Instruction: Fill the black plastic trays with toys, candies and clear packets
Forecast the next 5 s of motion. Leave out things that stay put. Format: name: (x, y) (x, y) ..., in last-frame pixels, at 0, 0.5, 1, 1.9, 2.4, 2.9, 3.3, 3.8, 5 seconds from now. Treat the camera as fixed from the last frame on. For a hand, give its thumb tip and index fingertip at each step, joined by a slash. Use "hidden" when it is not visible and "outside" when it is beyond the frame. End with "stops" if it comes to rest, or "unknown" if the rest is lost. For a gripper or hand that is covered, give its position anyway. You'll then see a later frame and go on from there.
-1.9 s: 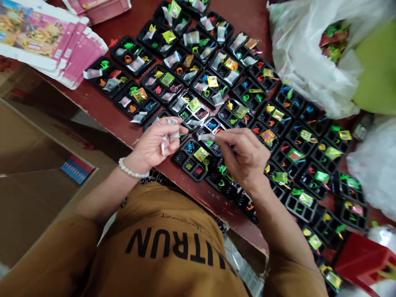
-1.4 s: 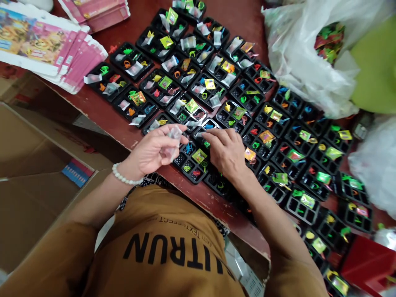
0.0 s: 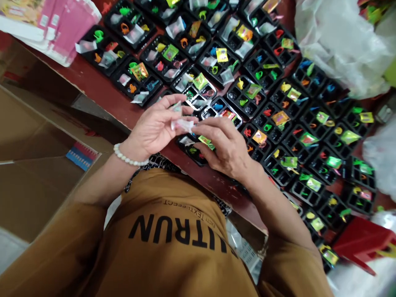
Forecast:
clear packet with pink candy: (184, 125) (260, 117) (201, 157) hidden hidden hidden (220, 159) (201, 157) (205, 161)
few small clear packets: (176, 109) (182, 136) (187, 157) (204, 146) (235, 160) (226, 135) (202, 134) (195, 142) hidden
left hand: (186, 115)/(187, 99) (198, 112)/(193, 109) (194, 156)/(198, 156) (213, 147)/(213, 133) (243, 158)/(242, 149) (237, 138)/(234, 122) (211, 138)/(203, 120) (199, 152)/(194, 135) (224, 127)/(217, 124)
right hand: (195, 143)/(188, 131) (265, 124)/(261, 117) (209, 158)/(206, 158) outside outside unknown

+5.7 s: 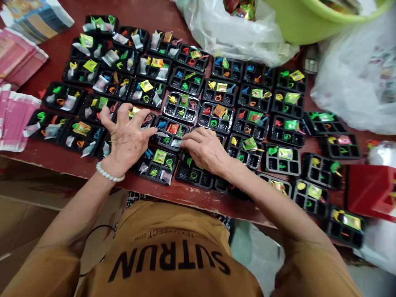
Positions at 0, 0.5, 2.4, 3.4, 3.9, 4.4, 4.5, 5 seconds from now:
handful of clear packets: hidden hidden outside (365, 64) (319, 81) (238, 89) (229, 86) (196, 74)
left hand: (155, 133)/(156, 136) (166, 142)/(162, 142) unknown
right hand: (187, 145)/(181, 147) (192, 144)/(185, 146) outside unknown

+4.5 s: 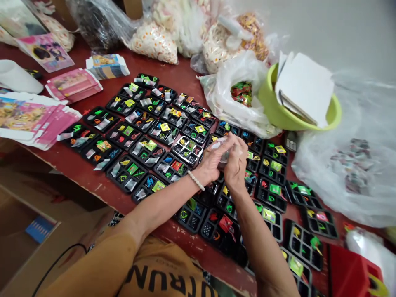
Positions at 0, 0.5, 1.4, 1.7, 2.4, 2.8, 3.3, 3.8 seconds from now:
handful of clear packets: (223, 150) (202, 134) (200, 122) (183, 109) (118, 131) (117, 133) (112, 133) (110, 132)
small clear packet: hidden hidden hidden hidden (198, 111) (184, 116) (183, 122) (183, 123)
left hand: (236, 138)/(231, 139) (213, 119)/(205, 120) (210, 109)/(203, 110) (189, 103)/(182, 97) (123, 124)/(121, 115) (121, 126)/(118, 117) (117, 126)/(112, 117) (117, 125)/(109, 119)
right hand: (236, 146)/(228, 134) (208, 120)/(204, 118) (210, 105)/(205, 108) (208, 101)/(206, 105) (194, 109)/(195, 108) (182, 115)/(181, 113) (180, 113)/(180, 112) (183, 115)/(185, 112)

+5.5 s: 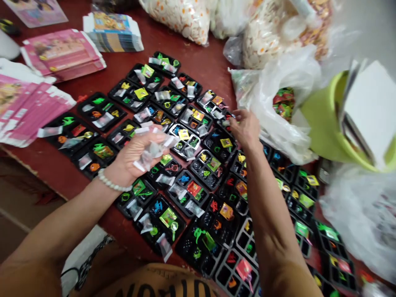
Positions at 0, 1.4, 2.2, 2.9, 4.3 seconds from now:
handful of clear packets: (152, 148) (177, 176) (182, 198) (155, 182) (170, 210)
small clear packet: (230, 118) (235, 135) stops
small clear packet: hidden hidden (189, 180) (203, 164) (193, 180)
left hand: (168, 140)/(155, 131) (193, 163)/(185, 157) (204, 198)/(201, 186) (172, 171)/(169, 162) (191, 205)/(192, 194)
right hand: (230, 119)/(228, 114) (197, 166)/(200, 163) (198, 174)/(197, 181) (212, 162)/(209, 155) (201, 192)/(193, 179)

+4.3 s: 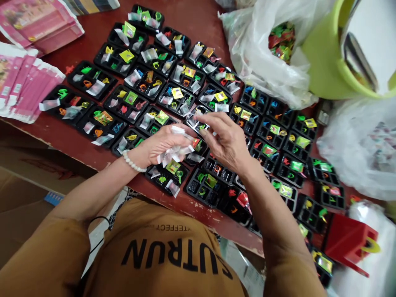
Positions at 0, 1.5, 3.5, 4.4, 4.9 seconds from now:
handful of clear packets: (176, 150) (213, 131) (213, 136) (211, 138) (209, 140)
small clear packet: hidden (220, 122) (262, 106) stops
small clear packet: hidden hidden hidden (227, 135) (241, 136)
left hand: (193, 143)/(193, 135) (228, 122)/(230, 119) (228, 124)/(230, 121) unknown
right hand: (201, 130)/(193, 121) (231, 127)/(220, 124) (226, 138)/(223, 128) (244, 135)/(236, 124) (253, 139)/(247, 140)

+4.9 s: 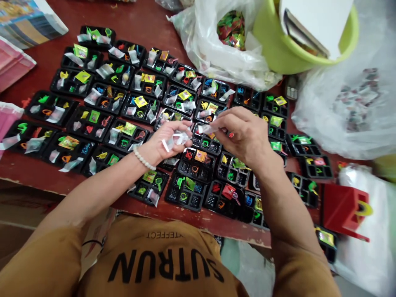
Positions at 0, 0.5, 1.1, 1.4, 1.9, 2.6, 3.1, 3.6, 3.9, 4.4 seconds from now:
handful of clear packets: (174, 140) (176, 135) (182, 136) (192, 142) (165, 136) (185, 167) (178, 164) (182, 172) (157, 164) (186, 177)
small clear packet: (207, 129) (219, 120) stops
small clear packet: hidden (195, 137) (217, 149) hidden hidden hidden (215, 148) stops
small clear packet: hidden hidden hidden (202, 143) (197, 159) hidden hidden hidden (184, 172) hidden
small clear packet: hidden hidden hidden hidden hidden (204, 158) (207, 172) (205, 178) (204, 182) hidden
small clear packet: hidden hidden hidden hidden hidden hidden hidden (197, 185) (177, 201) (174, 205)
left hand: (188, 129)/(190, 122) (188, 123)/(189, 118) (187, 126)/(188, 121) (194, 132)/(198, 126) (174, 136)/(180, 122) (196, 169)/(207, 144) (185, 161)/(190, 149) (194, 184)/(200, 159) (164, 153)/(168, 138) (196, 159)/(206, 159)
right hand: (212, 130)/(208, 132) (192, 144)/(187, 135) (226, 142)/(222, 140) (207, 140)/(206, 136) (199, 158)/(200, 158) (209, 154)/(213, 154) (209, 173)/(209, 167) (197, 177)/(202, 174) (186, 194)/(181, 191) (187, 189)/(185, 174)

